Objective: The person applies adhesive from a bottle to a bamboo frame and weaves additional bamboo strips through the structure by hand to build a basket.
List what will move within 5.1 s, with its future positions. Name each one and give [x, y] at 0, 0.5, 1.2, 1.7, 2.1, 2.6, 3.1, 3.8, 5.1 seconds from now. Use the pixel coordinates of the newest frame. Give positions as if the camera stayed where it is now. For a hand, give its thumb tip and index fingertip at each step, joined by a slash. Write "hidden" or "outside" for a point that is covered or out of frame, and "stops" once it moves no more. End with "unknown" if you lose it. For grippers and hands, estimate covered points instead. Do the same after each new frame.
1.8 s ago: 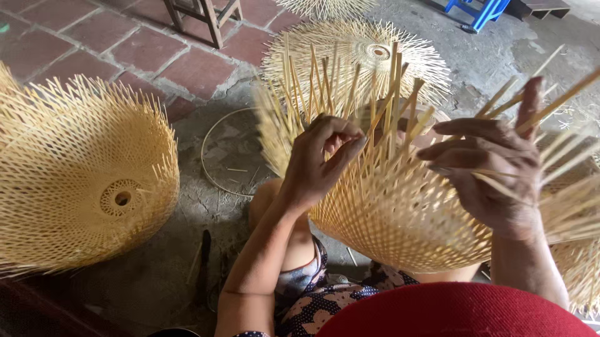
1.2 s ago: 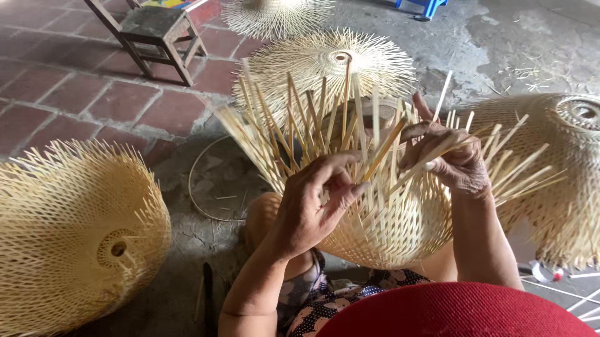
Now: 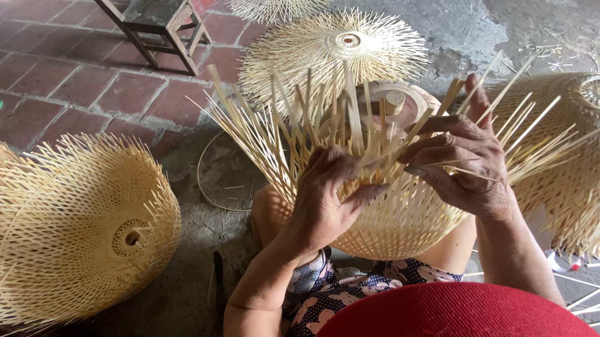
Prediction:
left hand: [381, 192]/[372, 167] [386, 195]/[372, 185] [386, 191]/[379, 184] [381, 181]/[374, 178] [369, 171]/[359, 164] [362, 169]/[354, 159] [320, 149]/[311, 134] [379, 182]/[373, 148] [377, 182]/[373, 182]
right hand: [407, 160]/[416, 162] [407, 165]/[405, 156] [399, 167]/[394, 141] [399, 150]/[400, 121] [382, 158]/[388, 151] [369, 153]/[371, 145] [391, 145]/[393, 148] [458, 154]/[462, 153] [406, 152]/[403, 142]

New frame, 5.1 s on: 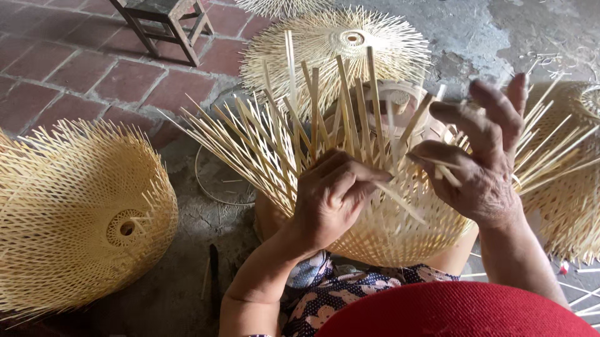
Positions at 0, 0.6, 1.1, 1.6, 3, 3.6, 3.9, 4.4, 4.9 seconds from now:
left hand: [381, 183]/[378, 183] [392, 188]/[389, 187] [372, 164]/[364, 156] [386, 180]/[377, 183] [379, 175]/[356, 167] [327, 152]/[303, 121] [343, 177]/[330, 162] [384, 175]/[376, 164] [385, 185]/[375, 167]
right hand: [412, 155]/[410, 144] [389, 161]/[393, 153] [400, 166]/[394, 151] [390, 144]/[389, 128] [385, 149]/[383, 133] [382, 139]/[402, 124] [423, 132]/[422, 141] [454, 142]/[455, 144] [427, 153]/[430, 154]

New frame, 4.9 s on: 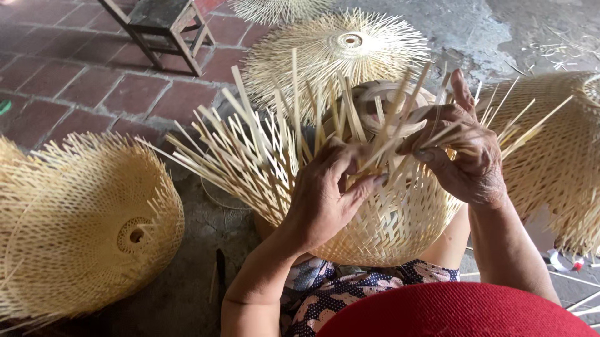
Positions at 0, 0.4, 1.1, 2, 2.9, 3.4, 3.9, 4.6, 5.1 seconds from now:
partly woven bamboo basket with long loose strips: [375, 195] [371, 194] [370, 194] [369, 192] [368, 185] [363, 182] [366, 184] [368, 189] [370, 187]
left hand: [377, 180]/[365, 163] [394, 190]/[379, 185] [375, 172]/[368, 165] [364, 188]/[357, 171] [362, 185]/[347, 162] [338, 160]/[314, 116] [345, 182]/[341, 179] [360, 169]/[354, 162] [363, 175]/[356, 173]
right hand: [415, 146]/[419, 147] [444, 153]/[413, 131] [389, 150]/[396, 136] [375, 146]/[379, 131] [378, 132]/[366, 138] [371, 136]/[374, 136] [366, 135]/[373, 130] [385, 160]/[384, 146] [368, 150]/[374, 140]

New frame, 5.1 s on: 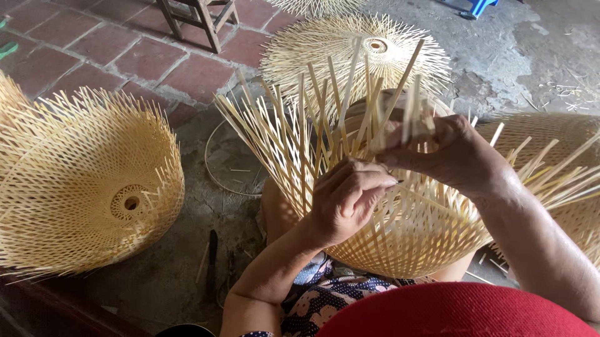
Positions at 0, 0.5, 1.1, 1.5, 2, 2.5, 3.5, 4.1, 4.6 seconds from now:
partly woven bamboo basket with long loose strips: [394, 198] [389, 197] [397, 201] [407, 204] [404, 202] [404, 203] [408, 205] [405, 203] [400, 199]
left hand: [390, 185]/[385, 182] [359, 175]/[356, 154] [392, 190]/[383, 161] [394, 178]/[388, 162] [404, 189]/[386, 173] [411, 192]/[409, 181] [409, 203]/[409, 200] [406, 191]/[407, 190] [400, 178]/[395, 155]
right hand: [396, 161]/[403, 153] [394, 150]/[398, 149] [501, 151]/[519, 129] [464, 145]/[473, 148] [457, 159]/[471, 157] [454, 155]/[471, 148] [429, 160]/[433, 116] [424, 150]/[425, 123] [431, 148]/[414, 139]

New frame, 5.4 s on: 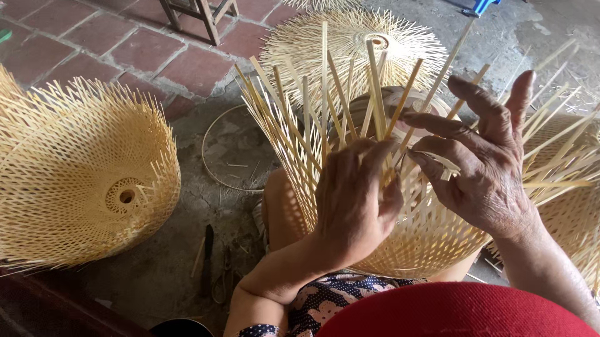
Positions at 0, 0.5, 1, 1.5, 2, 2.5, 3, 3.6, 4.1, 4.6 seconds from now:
partly woven bamboo basket with long loose strips: [403, 198] [403, 200] [405, 201] [406, 202] [404, 200] [408, 200] [407, 200] [406, 203] [409, 206] [411, 208]
left hand: [391, 178]/[386, 140] [388, 189]/[390, 148] [387, 183]/[382, 167] [392, 183]/[393, 172] [404, 182]/[399, 177] [352, 163]/[340, 134] [377, 152]/[370, 130] [429, 185]/[425, 155] [437, 202]/[431, 193] [438, 198]/[432, 185]
right hand: [408, 150]/[414, 141] [414, 148]/[419, 144] [416, 151]/[418, 146] [415, 150]/[419, 141] [408, 156]/[407, 149] [415, 155]/[420, 149] [448, 152]/[448, 152] [506, 156]/[503, 162] [482, 166]/[483, 171] [460, 184]/[470, 175]

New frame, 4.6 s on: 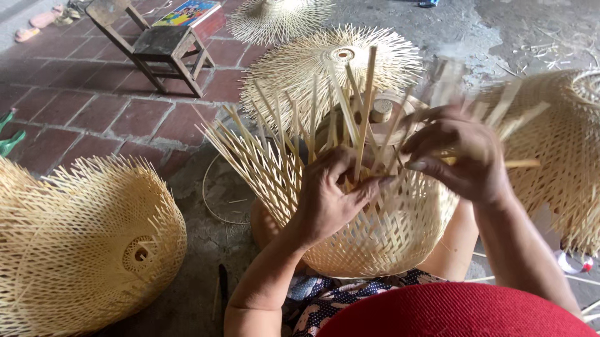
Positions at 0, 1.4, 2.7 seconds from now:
partly woven bamboo basket with long loose strips: [367, 198] [358, 198] [354, 192]
left hand: [385, 184]/[375, 173] [374, 180]/[364, 162] [351, 169]/[330, 125]
right hand: [406, 165]/[413, 154] [371, 161]/[371, 152] [367, 145]/[373, 146]

